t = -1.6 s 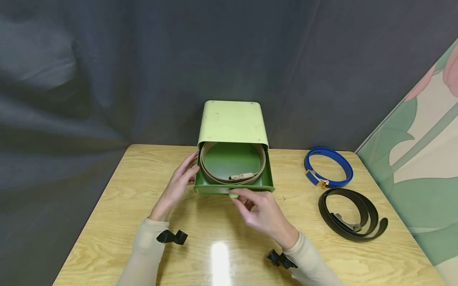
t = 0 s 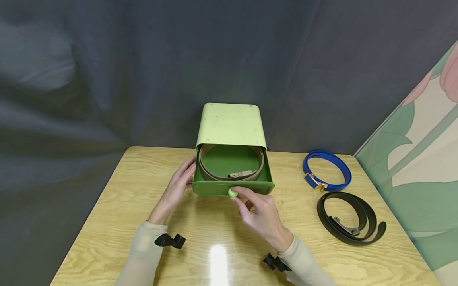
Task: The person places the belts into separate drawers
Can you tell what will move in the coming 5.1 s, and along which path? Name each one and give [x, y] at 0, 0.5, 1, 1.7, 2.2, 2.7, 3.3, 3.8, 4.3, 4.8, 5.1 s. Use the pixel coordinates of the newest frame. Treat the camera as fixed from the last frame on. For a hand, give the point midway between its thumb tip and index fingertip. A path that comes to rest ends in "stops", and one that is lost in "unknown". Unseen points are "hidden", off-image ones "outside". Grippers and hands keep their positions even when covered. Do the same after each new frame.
right hand: [237, 196] [236, 193] [237, 192] [237, 191] [236, 190] [237, 188] [236, 187] [237, 185] [237, 182] stops

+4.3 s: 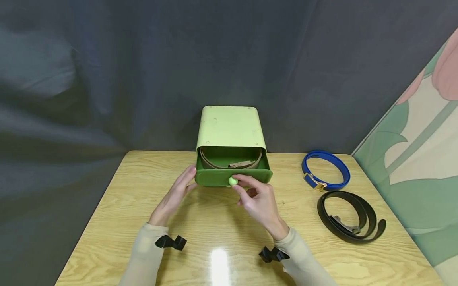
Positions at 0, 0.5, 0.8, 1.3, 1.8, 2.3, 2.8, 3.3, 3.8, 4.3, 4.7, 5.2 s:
green drawer with round knob: [233, 169] [233, 168] [233, 167] [233, 167] [233, 166] [232, 164] [233, 163] [233, 161] [232, 159] [232, 159] [232, 156] [232, 155]
right hand: [238, 183] [237, 182] [237, 181] [237, 180] [237, 178] [237, 175] [236, 172] [237, 169] [237, 167] [237, 165] [238, 163] [238, 159]

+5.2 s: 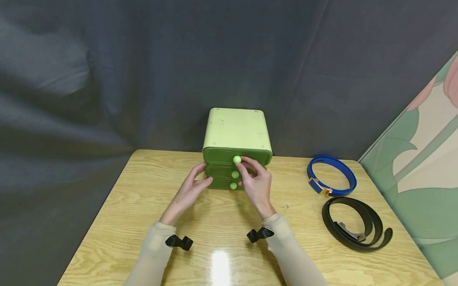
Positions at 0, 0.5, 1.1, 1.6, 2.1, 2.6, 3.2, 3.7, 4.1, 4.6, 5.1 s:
green drawer with round knob: [235, 172] [235, 172] [235, 172] [234, 173] [237, 177] [238, 178] [237, 177] [237, 179] [237, 183] [237, 187] [236, 189]
right hand: [243, 161] [243, 161] [243, 170] [239, 175] [237, 181] [238, 184] [239, 191] [236, 195] [235, 199] [236, 207] [236, 214]

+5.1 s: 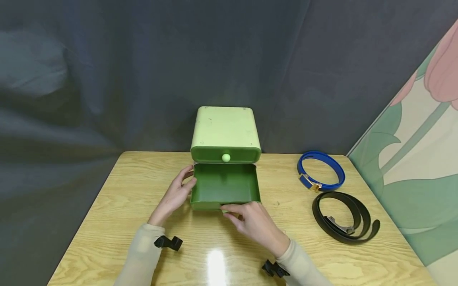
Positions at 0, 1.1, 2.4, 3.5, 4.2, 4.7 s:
right hand: [227, 213] [232, 224] [307, 168] [315, 182] [314, 182] [318, 170]

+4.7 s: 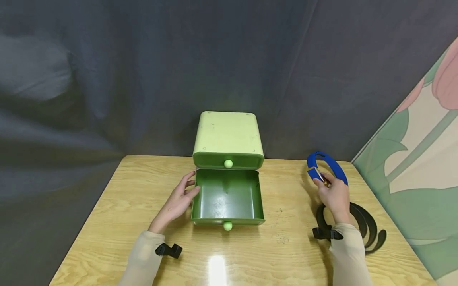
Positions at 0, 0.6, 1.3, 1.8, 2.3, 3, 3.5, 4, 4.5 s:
blue belt with gold buckle: [328, 171] [335, 158] [332, 173] [307, 185] [298, 191] [293, 197] [290, 199] [285, 201] [277, 203]
right hand: [322, 176] [332, 165] [332, 190] [314, 210] [307, 216] [303, 223] [300, 225] [297, 227] [288, 230]

